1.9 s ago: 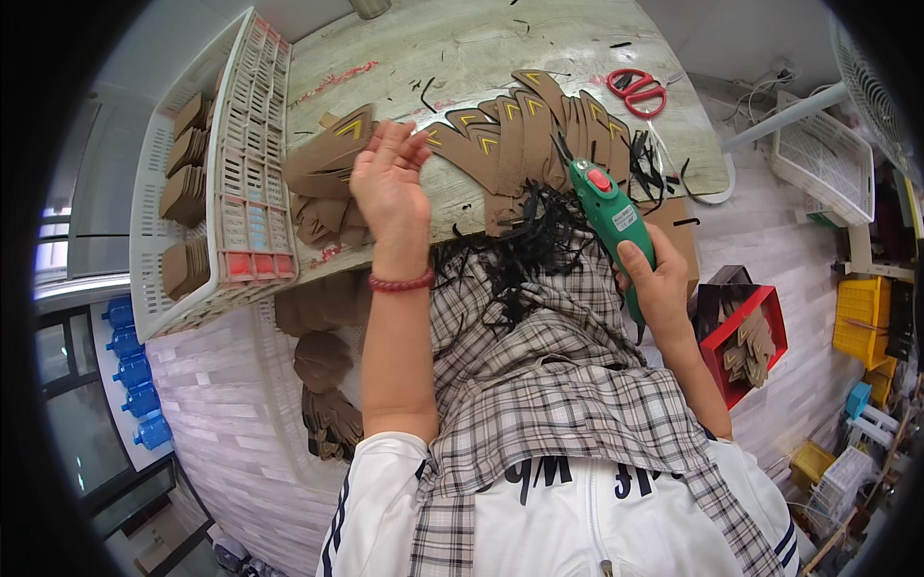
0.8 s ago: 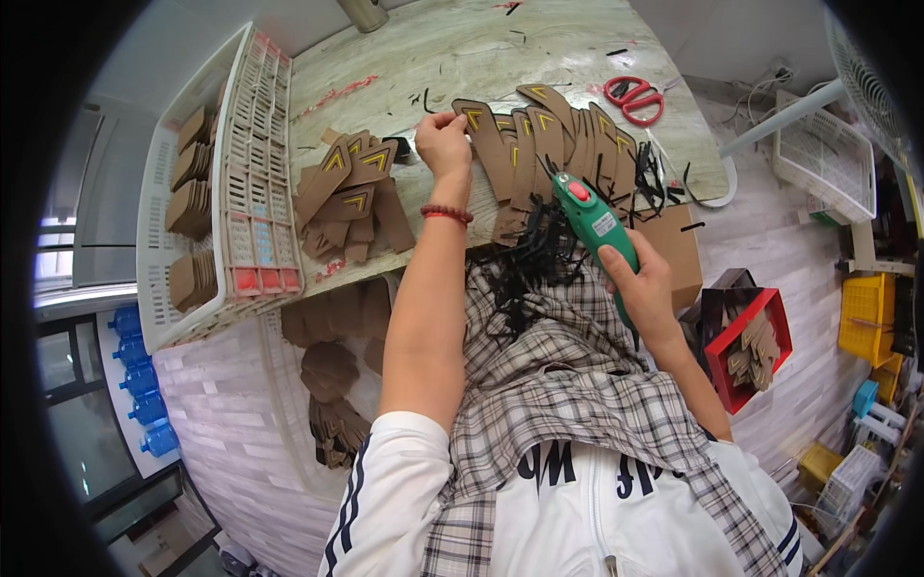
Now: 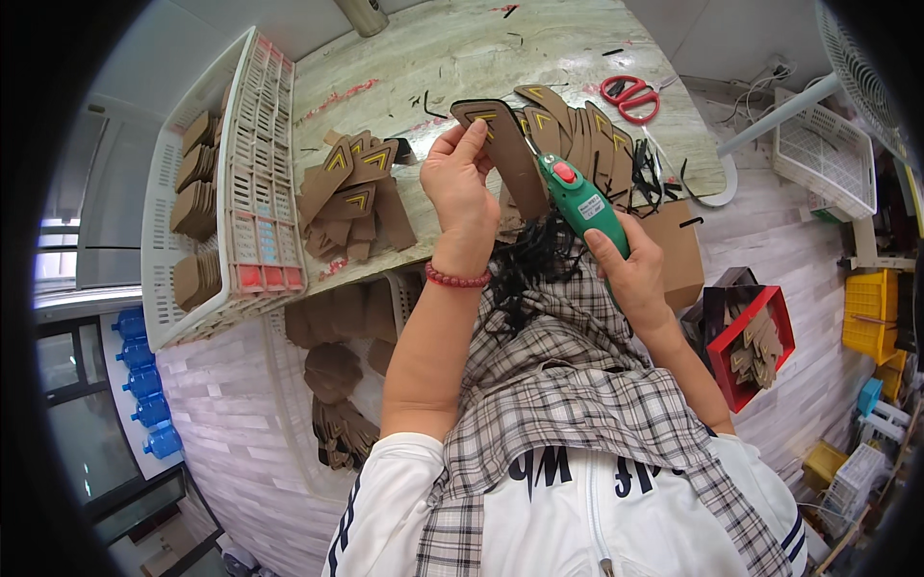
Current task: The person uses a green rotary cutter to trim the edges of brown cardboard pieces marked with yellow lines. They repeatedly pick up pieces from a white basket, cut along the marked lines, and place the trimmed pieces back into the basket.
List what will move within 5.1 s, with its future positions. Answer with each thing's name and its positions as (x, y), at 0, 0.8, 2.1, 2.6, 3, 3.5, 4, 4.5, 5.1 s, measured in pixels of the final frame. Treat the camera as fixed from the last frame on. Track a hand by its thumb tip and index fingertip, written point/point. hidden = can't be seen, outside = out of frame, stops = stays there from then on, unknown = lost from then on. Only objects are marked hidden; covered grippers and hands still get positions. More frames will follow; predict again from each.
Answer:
green electric cutter: (582, 206) (598, 205) (603, 208) (614, 222) (604, 233) (597, 229) (599, 233) (599, 227) (613, 219)
brown piece with yellow chevron: (508, 150) (539, 182) (521, 187) (525, 150) (484, 122) (474, 147) (472, 123) (498, 130) (338, 155)
left hand: (478, 123)/(468, 122) (520, 150)/(515, 150) (526, 160)/(527, 155) (503, 178)/(508, 182) (517, 166)/(516, 160) (522, 165)/(516, 156) (522, 168)/(522, 166) (541, 184)/(543, 181) (448, 136)/(446, 137)
right hand: (590, 233)/(595, 219) (603, 230)/(605, 218) (614, 230)/(613, 219) (621, 243)/(618, 232) (611, 260)/(615, 245) (604, 257)/(609, 242) (609, 262)/(615, 242) (609, 256)/(614, 235) (619, 242)/(620, 230)

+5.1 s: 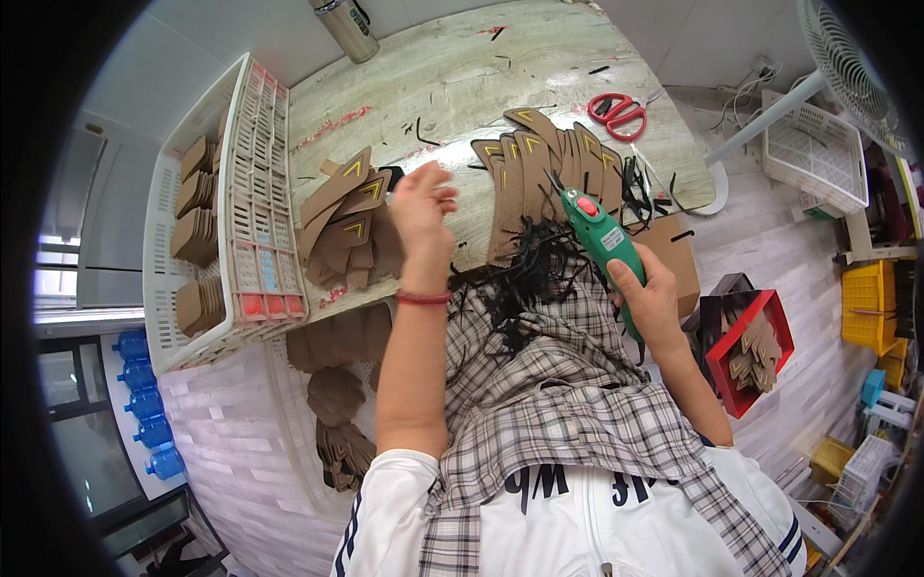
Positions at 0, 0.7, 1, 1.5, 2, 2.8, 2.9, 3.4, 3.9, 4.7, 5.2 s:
green electric cutter: (603, 239) (582, 242) (570, 241) (579, 240) (588, 236) (585, 240) (586, 240) (606, 237) (596, 249) stops
brown piece with yellow chevron: (500, 190) (474, 201) (486, 193) (516, 202) (515, 212) (509, 230) (508, 232) (466, 153) (465, 183) (411, 172) (334, 188)
left hand: (441, 163)/(439, 164) (451, 177)/(448, 176) (449, 170)/(446, 169) (483, 177)/(482, 176) (497, 184)/(494, 178) (512, 199)/(514, 193) (514, 202)/(517, 196) (439, 166)/(441, 164) (506, 197)/(508, 190) (453, 174)/(453, 172) (514, 167)/(489, 160)
right hand: (610, 262)/(611, 250) (590, 266)/(594, 252) (578, 269)/(583, 250) (587, 267)/(589, 252) (594, 263)/(597, 245) (595, 269)/(597, 251) (596, 269)/(598, 250) (612, 261)/(611, 249) (603, 275)/(606, 262) (607, 269)/(607, 255) (608, 268)/(609, 259)

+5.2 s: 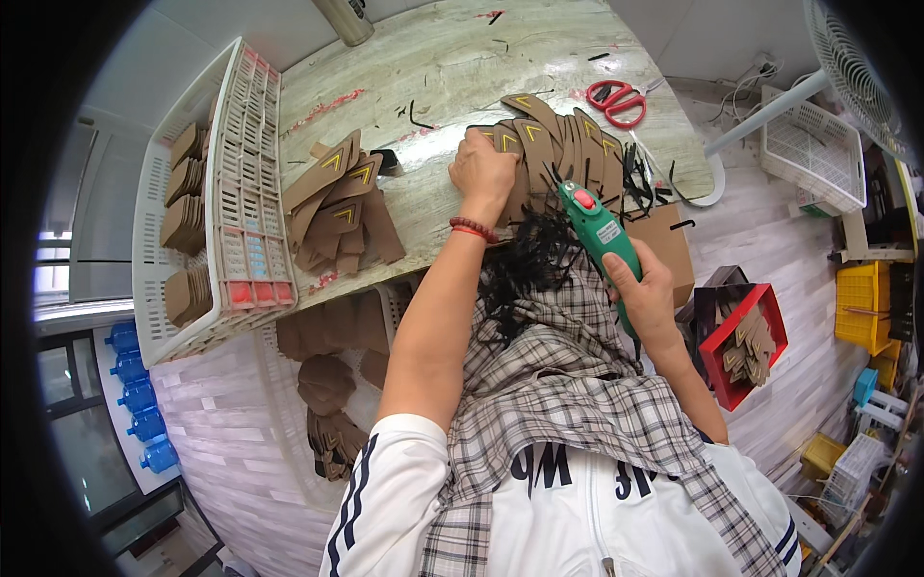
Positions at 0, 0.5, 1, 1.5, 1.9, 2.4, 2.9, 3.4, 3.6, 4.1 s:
green electric cutter: (599, 232) (577, 223) (580, 227) (586, 220) (589, 226) (588, 227) (592, 223) (604, 229) (608, 234) (602, 242)
brown piece with yellow chevron: (510, 170) (491, 176) (515, 178) (533, 192) (519, 194) (513, 189) (520, 205) (488, 160) (513, 180) (481, 163)
left hand: (510, 151)/(485, 144) (478, 152)/(470, 145) (496, 157)/(489, 157) (516, 170)/(512, 169) (510, 171)/(506, 167) (508, 171)/(510, 162) (524, 187)/(526, 185) (464, 184)/(467, 181) (519, 197)/(523, 196) (514, 179)/(510, 171)
right hand: (607, 256)/(607, 247) (586, 248)/(589, 239) (586, 253)/(590, 240) (593, 246)/(595, 235) (596, 251)/(598, 236) (597, 253)/(597, 238) (600, 247)/(600, 234) (609, 253)/(608, 240) (612, 260)/(611, 246) (609, 269)/(610, 253)

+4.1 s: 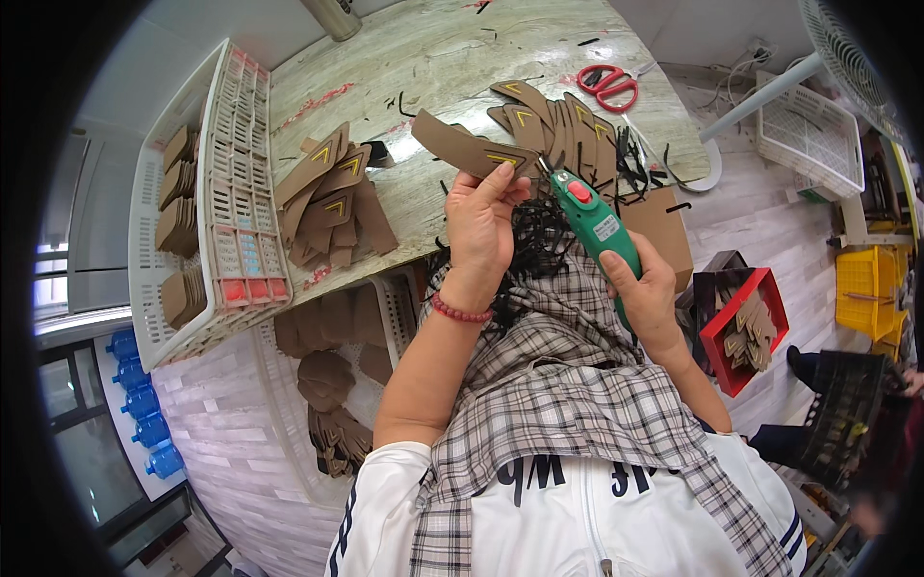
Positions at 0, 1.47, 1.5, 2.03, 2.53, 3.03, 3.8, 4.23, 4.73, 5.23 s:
green electric cutter: (596, 226) (578, 218) (575, 217) (573, 211) (581, 208) (583, 214) (586, 210) (600, 216) stops
brown piece with yellow chevron: (469, 150) (324, 174) (324, 174) (324, 174) (324, 174) (324, 174) (324, 174) (324, 174) (324, 174) hidden
brown piece with yellow chevron: hidden (495, 171) (494, 172) (504, 163) (526, 183) (500, 184) (508, 194) (492, 190) (485, 186) (321, 146)
left hand: (504, 165)/(500, 158) (482, 157)/(462, 137) (483, 157)/(463, 137) (478, 143)/(472, 140) (500, 157)/(499, 156) (492, 152)/(491, 148) (510, 172)/(514, 169) (513, 170)/(509, 167) (515, 171)/(510, 168) (320, 128)/(299, 112)
right hand: (604, 254)/(605, 238) (587, 242)/(591, 233) (586, 241)/(591, 231) (580, 239)/(584, 224) (589, 235)/(589, 221) (590, 240)/(593, 224) (595, 238)/(596, 221) (611, 245)/(609, 226) stops

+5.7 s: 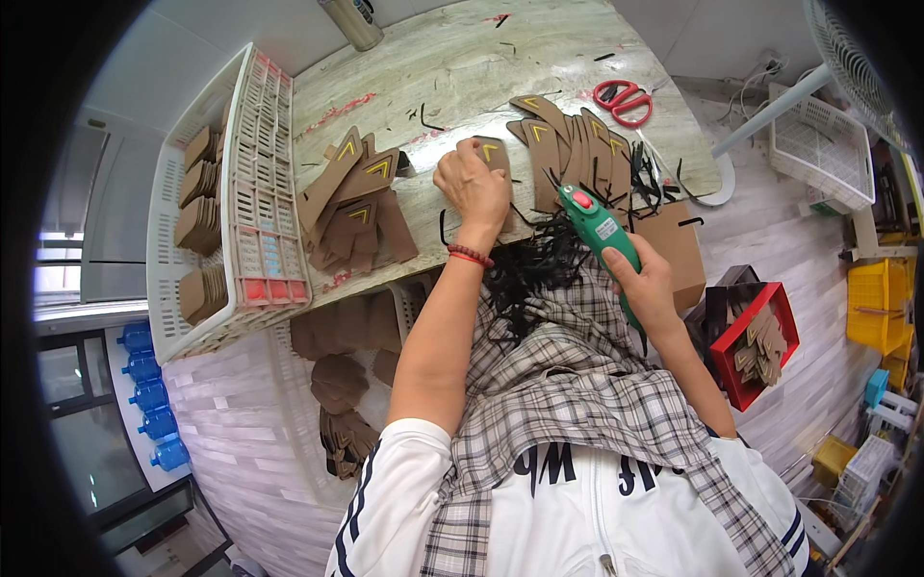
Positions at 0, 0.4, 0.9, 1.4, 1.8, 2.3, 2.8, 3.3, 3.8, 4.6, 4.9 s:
green electric cutter: (598, 229) (590, 227) (586, 226) (588, 225) (591, 220) (595, 224) (597, 224) (613, 218) (613, 234) (609, 243) (609, 242)
brown piece with yellow chevron: (495, 170) (496, 175) (512, 178) (526, 177) (540, 189) (524, 184) (531, 193) (513, 165) (485, 144) (484, 176) (481, 168)
left hand: (497, 171)/(475, 144) (492, 164)/(485, 173) (494, 152)/(492, 148) (513, 157)/(511, 156) (532, 171)/(531, 170) (517, 172)/(525, 169) (525, 184)/(534, 184) (512, 162)/(509, 162) (463, 190)/(464, 187) (517, 180)/(505, 162) (523, 180)/(510, 163)
right hand: (607, 252)/(608, 243) (598, 248)/(602, 241) (596, 253)/(601, 241) (594, 252)/(600, 238) (599, 247)/(603, 234) (603, 252)/(608, 237) (605, 252)/(608, 235) (620, 242)/(617, 230) (619, 259)/(619, 244) (616, 270)/(618, 256) (619, 269)/(621, 253)

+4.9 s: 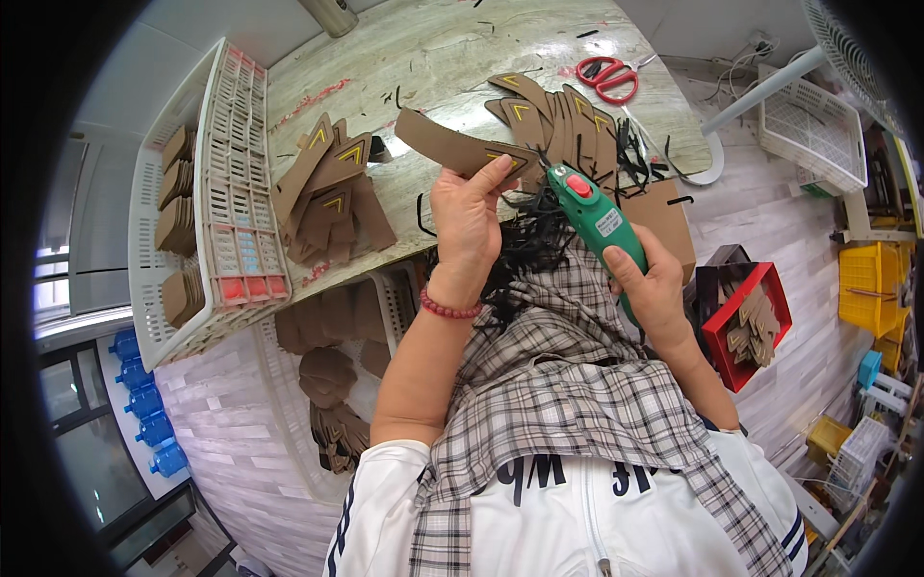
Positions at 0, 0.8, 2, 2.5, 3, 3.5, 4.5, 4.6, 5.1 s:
green electric cutter: (596, 222) (595, 227) (600, 203) (582, 194) (593, 187) (594, 198) (601, 199) (595, 205) (586, 219)
brown piece with yellow chevron: (456, 147) (476, 138) (301, 163) stops
brown piece with yellow chevron: (500, 113) (500, 113) (504, 127) (514, 139) (537, 162) (513, 148) (437, 122) (434, 164) (460, 157)
left hand: (502, 159)/(489, 142) (520, 182)/(516, 167) (498, 112)/(498, 111) (495, 121)/(495, 120) (523, 142)/(525, 138) (502, 136)/(510, 124) (410, 147)/(410, 144) (448, 179)/(450, 180) (489, 161)/(491, 157)
right hand: (607, 250)/(609, 234) (609, 257)/(614, 234) (608, 226)/(609, 220) (591, 220)/(592, 211) (601, 217)/(600, 206) (602, 227)/(601, 212) (606, 225)/(606, 214) (602, 229)/(602, 218) (596, 246)/(599, 234)

